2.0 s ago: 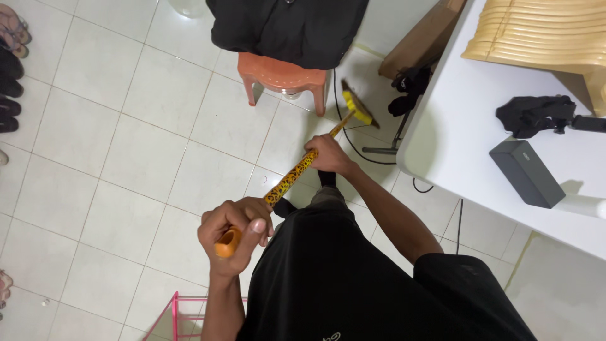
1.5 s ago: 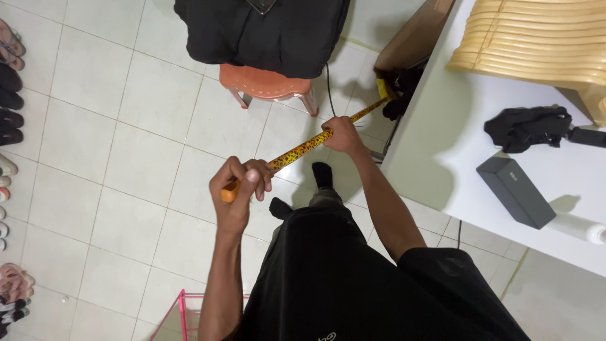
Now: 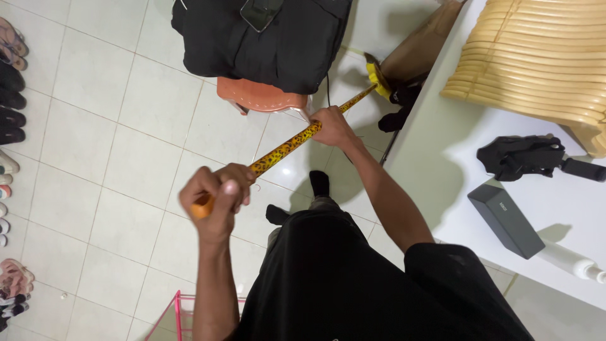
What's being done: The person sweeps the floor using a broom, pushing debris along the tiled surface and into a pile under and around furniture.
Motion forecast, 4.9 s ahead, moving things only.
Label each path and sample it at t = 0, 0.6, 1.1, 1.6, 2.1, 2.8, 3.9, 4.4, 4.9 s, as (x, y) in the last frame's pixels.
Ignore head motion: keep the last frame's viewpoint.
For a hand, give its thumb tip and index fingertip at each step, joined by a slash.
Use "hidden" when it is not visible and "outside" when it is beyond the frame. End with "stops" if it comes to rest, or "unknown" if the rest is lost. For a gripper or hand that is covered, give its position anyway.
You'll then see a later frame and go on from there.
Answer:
broom with leopard-print handle and yellow head: (305, 135) (294, 138) (286, 166) (252, 206) (228, 236) (250, 209) (244, 220) (218, 260) (193, 285)
left hand: (230, 179)/(215, 201) (227, 179)/(216, 203) (237, 215)/(225, 240) (184, 273)/(172, 299) (143, 317)/outside (188, 299)/(173, 323) (163, 290)/(153, 317) (131, 339)/outside outside
right hand: (317, 132)/(313, 126) (313, 135)/(308, 130) (302, 156)/(302, 150) (270, 191)/(272, 185) (258, 209)/(258, 204) (274, 187)/(271, 181) (271, 204)/(267, 196) (253, 233)/(249, 225) (232, 249)/(229, 240)

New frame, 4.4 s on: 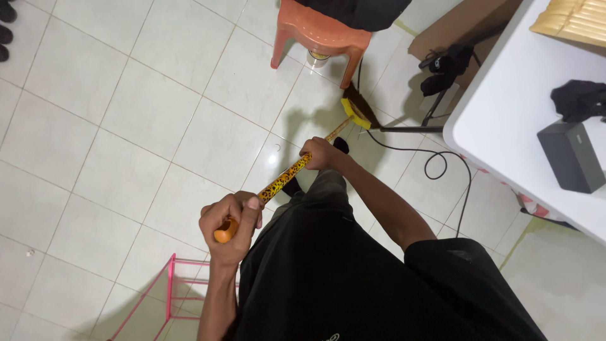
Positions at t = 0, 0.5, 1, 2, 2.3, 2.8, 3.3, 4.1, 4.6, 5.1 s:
broom with leopard-print handle and yellow head: (299, 165) (294, 172) (293, 168) (268, 172) (290, 178) (330, 152) (349, 122) (287, 157) (240, 175) (236, 155)
left hand: (254, 199)/(238, 227) (206, 235)/(195, 260) (216, 206)/(210, 227) (182, 237)/(179, 261) (178, 260)/(178, 271) (270, 179)/(257, 203) (300, 131)/(287, 157) (223, 179)/(212, 210) (146, 219)/(137, 250) (103, 267)/(110, 274)
right hand: (308, 163)/(303, 156) (302, 165)/(299, 156) (297, 164)/(300, 161) (275, 164)/(278, 162) (289, 172)/(292, 170) (321, 152)/(323, 150) (336, 129)/(336, 126) (287, 160)/(290, 158) (252, 172)/(252, 167) (250, 153)/(255, 152)

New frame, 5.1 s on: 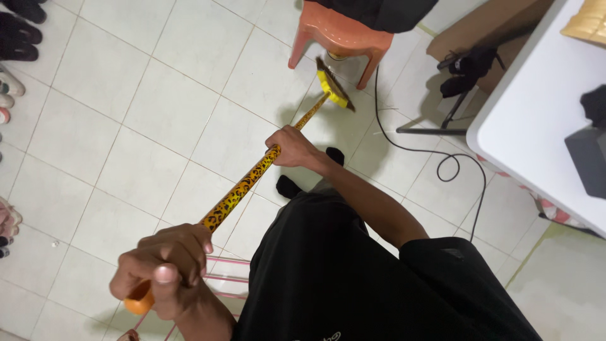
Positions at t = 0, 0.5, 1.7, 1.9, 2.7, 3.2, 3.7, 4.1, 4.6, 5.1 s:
broom with leopard-print handle and yellow head: (269, 158) (288, 123) (289, 127) (276, 140) (270, 167) (313, 134) (315, 141) (279, 174) (235, 194) (288, 167)
left hand: (164, 263)/(167, 270) (236, 199)/(230, 220) (261, 170)/(250, 194) (243, 185)/(231, 211) (228, 251)/(212, 275) (289, 188)/(277, 214) (301, 179)/(289, 208) (243, 221)/(227, 250) (134, 280)/(125, 300) (206, 213)/(203, 226)
right hand: (276, 155)/(281, 154) (294, 126)/(300, 119) (293, 126)/(303, 120) (281, 135)/(291, 130) (273, 152)/(287, 148) (306, 132)/(317, 127) (303, 139)/(314, 137) (276, 162)/(285, 162) (244, 178)/(257, 177) (295, 158)/(300, 155)

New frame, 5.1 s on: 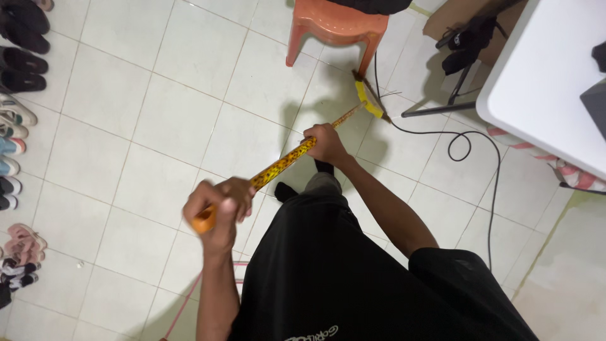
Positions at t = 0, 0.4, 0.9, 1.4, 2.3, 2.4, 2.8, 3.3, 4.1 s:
broom with leopard-print handle and yellow head: (299, 152) (315, 141) (276, 146) (211, 165) (281, 119) (289, 113) (288, 119) (258, 163) (212, 208)
left hand: (227, 195)/(225, 210) (269, 151)/(260, 182) (225, 168)/(207, 199) (142, 207)/(120, 237) (254, 180)/(228, 198) (267, 167)/(246, 187) (266, 159)/(258, 184) (222, 210)/(214, 236) (141, 291)/(127, 322)
right hand: (305, 147)/(309, 143) (309, 141)/(320, 140) (278, 140)/(288, 143) (228, 153)/(237, 154) (289, 114)/(298, 111) (294, 111)/(304, 106) (289, 119)/(299, 114) (267, 155)/(277, 149) (231, 189)/(242, 183)

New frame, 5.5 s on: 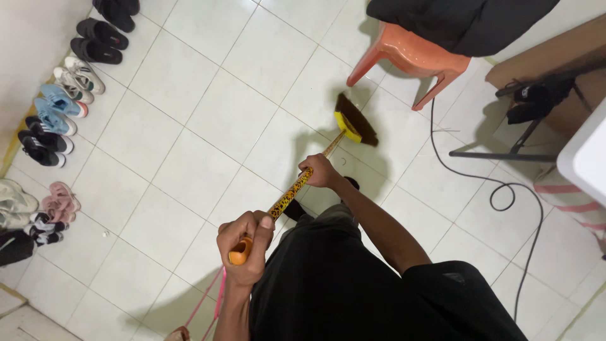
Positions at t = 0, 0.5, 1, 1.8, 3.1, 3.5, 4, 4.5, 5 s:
broom with leopard-print handle and yellow head: (301, 181) (273, 191) (323, 185) (345, 178) (359, 192) (383, 192) (334, 175) (303, 170) (328, 212)
left hand: (267, 219)/(251, 244) (216, 242)/(200, 265) (235, 225)/(230, 235) (316, 186)/(296, 212) (299, 207)/(274, 226) (378, 195)/(348, 212) (316, 189)/(286, 198) (271, 200)/(239, 208) (231, 293)/(221, 285)
right hand: (300, 177)/(311, 172) (279, 181)/(286, 180) (324, 178)/(336, 175) (332, 175)/(345, 175) (346, 183)/(358, 187) (364, 186)/(376, 190) (326, 166)/(335, 173) (300, 159)/(310, 167) (314, 190)/(328, 202)

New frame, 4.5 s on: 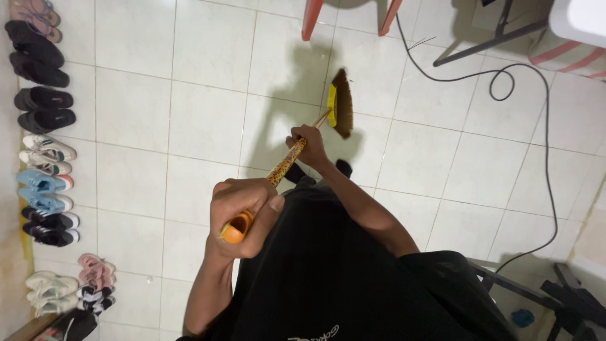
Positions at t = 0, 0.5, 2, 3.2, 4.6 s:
broom with leopard-print handle and yellow head: (295, 151) (338, 184) (248, 178) (310, 240) (222, 211)
left hand: (275, 200)/(248, 224) (275, 318)/(262, 311) (192, 227)/(157, 252) (271, 283)/(253, 302) outside/(73, 327)
right hand: (289, 139)/(302, 142) (316, 165)/(334, 170) (257, 160)/(267, 163) (307, 213)/(317, 216) (243, 173)/(254, 185)

